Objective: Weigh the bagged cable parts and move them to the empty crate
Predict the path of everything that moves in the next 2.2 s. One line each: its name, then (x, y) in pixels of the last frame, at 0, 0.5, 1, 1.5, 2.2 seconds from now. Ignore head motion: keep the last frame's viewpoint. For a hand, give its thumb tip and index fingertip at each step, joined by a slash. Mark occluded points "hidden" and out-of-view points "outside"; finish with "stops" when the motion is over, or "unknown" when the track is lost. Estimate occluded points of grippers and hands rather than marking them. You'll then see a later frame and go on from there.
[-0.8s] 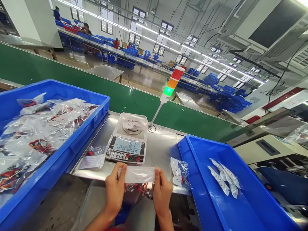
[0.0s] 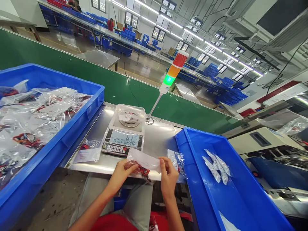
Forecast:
clear bag of red and black cables: (143, 164) (163, 157) (165, 135) (129, 120) (128, 119)
clear bag of cable parts: (130, 117) (130, 117) (135, 118) outside hidden
clear bag of cable parts with white label: (177, 162) (177, 162) (177, 162) (177, 162) (169, 159)
left hand: (141, 165)/(139, 164) (131, 135)/(133, 135) (132, 108)/(136, 111) (21, 92)/(20, 91) (131, 148)/(133, 148)
right hand: (161, 159)/(157, 159) (168, 162)/(166, 161) (173, 140)/(169, 139) (146, 120)/(140, 119) (168, 157)/(168, 153)

